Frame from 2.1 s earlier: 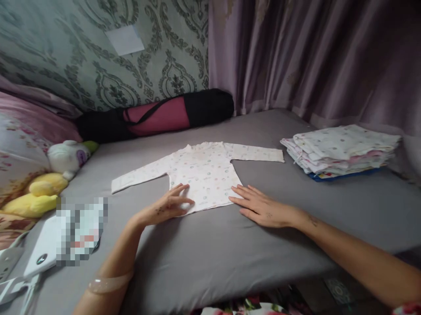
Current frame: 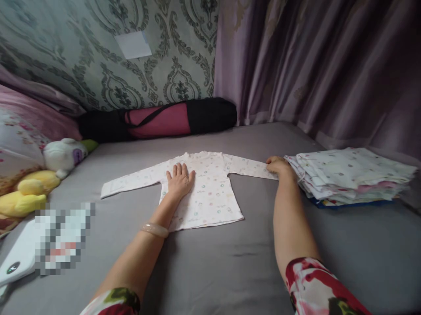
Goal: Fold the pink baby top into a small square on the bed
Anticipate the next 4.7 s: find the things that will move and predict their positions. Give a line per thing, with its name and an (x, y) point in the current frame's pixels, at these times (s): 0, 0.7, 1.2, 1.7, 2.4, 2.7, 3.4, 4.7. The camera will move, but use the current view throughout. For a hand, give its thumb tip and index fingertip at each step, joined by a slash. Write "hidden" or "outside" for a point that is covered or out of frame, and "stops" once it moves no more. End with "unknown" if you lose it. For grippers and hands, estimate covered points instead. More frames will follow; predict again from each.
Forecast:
left hand: (192, 172)/(184, 165) (217, 168)/(220, 162) (225, 170)/(223, 157) (222, 171)/(226, 155) (181, 151)/(190, 163) (194, 166)/(192, 161) (181, 162)/(181, 161) (176, 167)/(179, 163)
right hand: (269, 168)/(263, 164) (262, 159)/(261, 159) (251, 138)/(250, 137) (221, 142)/(221, 141) (198, 149)/(193, 154) (231, 146)/(228, 145) (222, 161)/(223, 157) (210, 164)/(216, 156)

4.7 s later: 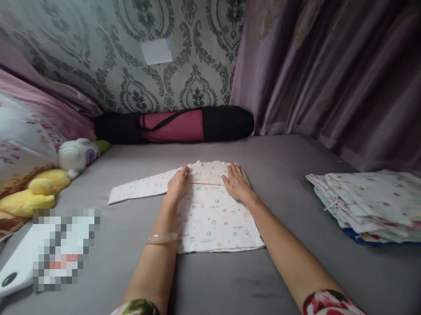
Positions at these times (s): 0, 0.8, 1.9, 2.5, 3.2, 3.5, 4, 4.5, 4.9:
left hand: (187, 176)/(190, 171) (186, 186)/(188, 178) (178, 187)/(182, 181) (171, 188)/(178, 181) (175, 187)/(179, 185) (175, 190)/(181, 186) (176, 189)/(183, 185) (176, 188)/(182, 185) (165, 184)/(169, 181)
right hand: (223, 176)/(229, 166) (222, 172)/(229, 162) (197, 178)/(201, 168) (178, 179)/(184, 170) (185, 172)/(190, 162) (194, 169)/(201, 159) (203, 167)/(209, 158) (220, 168)/(228, 161) (209, 169)/(217, 160)

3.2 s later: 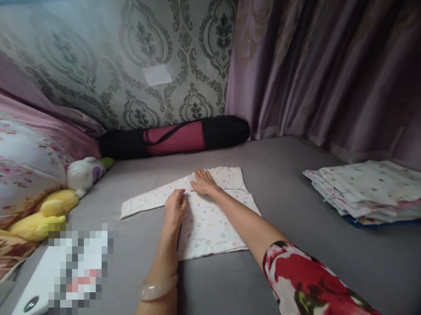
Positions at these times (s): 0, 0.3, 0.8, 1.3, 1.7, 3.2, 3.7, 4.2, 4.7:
left hand: (183, 196)/(187, 193) (184, 199)/(189, 194) (185, 198)/(190, 194) (185, 197)/(190, 194) (174, 195)/(176, 191) (143, 203)/(138, 206) (137, 208)/(123, 209) (140, 202)/(137, 202) (128, 190)/(130, 184)
right hand: (191, 181)/(195, 171) (200, 177)/(205, 167) (208, 174)/(212, 165) (224, 174)/(230, 167) (214, 176)/(219, 167) (213, 177)/(219, 168) (212, 177)/(218, 169) (200, 180)/(198, 171) (180, 189)/(184, 179)

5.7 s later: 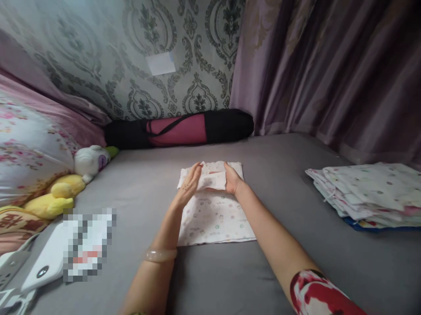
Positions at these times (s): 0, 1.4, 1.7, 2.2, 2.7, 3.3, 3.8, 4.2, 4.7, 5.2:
left hand: (201, 170)/(201, 164) (195, 182)/(195, 174) (195, 183)/(197, 176) (188, 181)/(190, 177) (182, 181)/(187, 177) (182, 181)/(182, 175) (182, 185)/(183, 175) (178, 180)/(180, 174) (183, 176)/(185, 171) (191, 184)/(192, 175)
right hand: (224, 162)/(211, 169) (217, 171)/(220, 162) (217, 173)/(221, 165) (226, 169)/(233, 162) (216, 170)/(219, 161) (203, 174)/(203, 165) (191, 178)/(194, 168) (182, 180)/(183, 170) (188, 172)/(188, 164) (196, 175)/(198, 168)

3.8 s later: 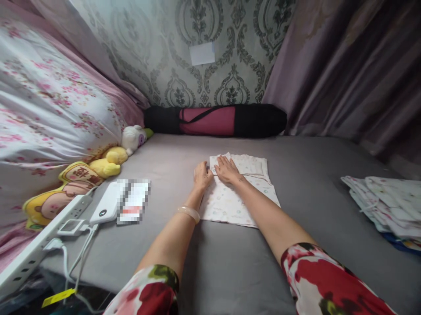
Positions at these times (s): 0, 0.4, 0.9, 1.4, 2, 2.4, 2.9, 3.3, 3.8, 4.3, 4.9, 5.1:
left hand: (207, 170)/(208, 162) (204, 165)/(205, 161) (210, 162)/(211, 158) (215, 171)/(217, 163) (218, 170)/(217, 163) (222, 174)/(220, 165) (238, 224)/(241, 207) (213, 223)/(218, 220) (203, 219)/(212, 221) (203, 219)/(209, 223) (205, 207)/(207, 203) (205, 206)/(208, 204)
right hand: (216, 165)/(218, 158) (208, 166)/(209, 157) (214, 159)/(214, 153) (221, 164)/(223, 158) (243, 164)/(248, 157) (245, 189)/(246, 175) (251, 240)/(237, 221) (279, 235)/(266, 228) (286, 226)/(273, 224) (285, 223)/(274, 224) (284, 214)/(274, 209) (288, 213)/(276, 209)

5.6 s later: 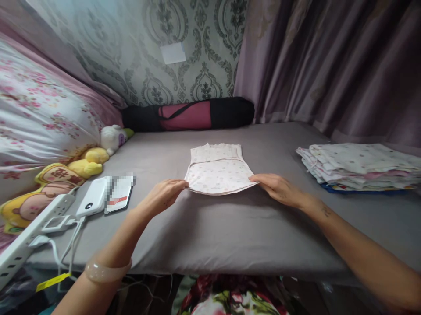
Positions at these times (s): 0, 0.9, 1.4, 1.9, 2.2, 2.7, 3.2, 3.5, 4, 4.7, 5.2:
right hand: (261, 183)/(248, 183) (247, 156)/(244, 155) (243, 149)/(243, 149) (243, 153)/(245, 153) (243, 152)/(245, 154) (222, 163)/(220, 154) (218, 165)/(215, 156) (218, 164)/(215, 157) (222, 160)/(222, 152) (227, 157)/(228, 150) (229, 159)/(232, 152)

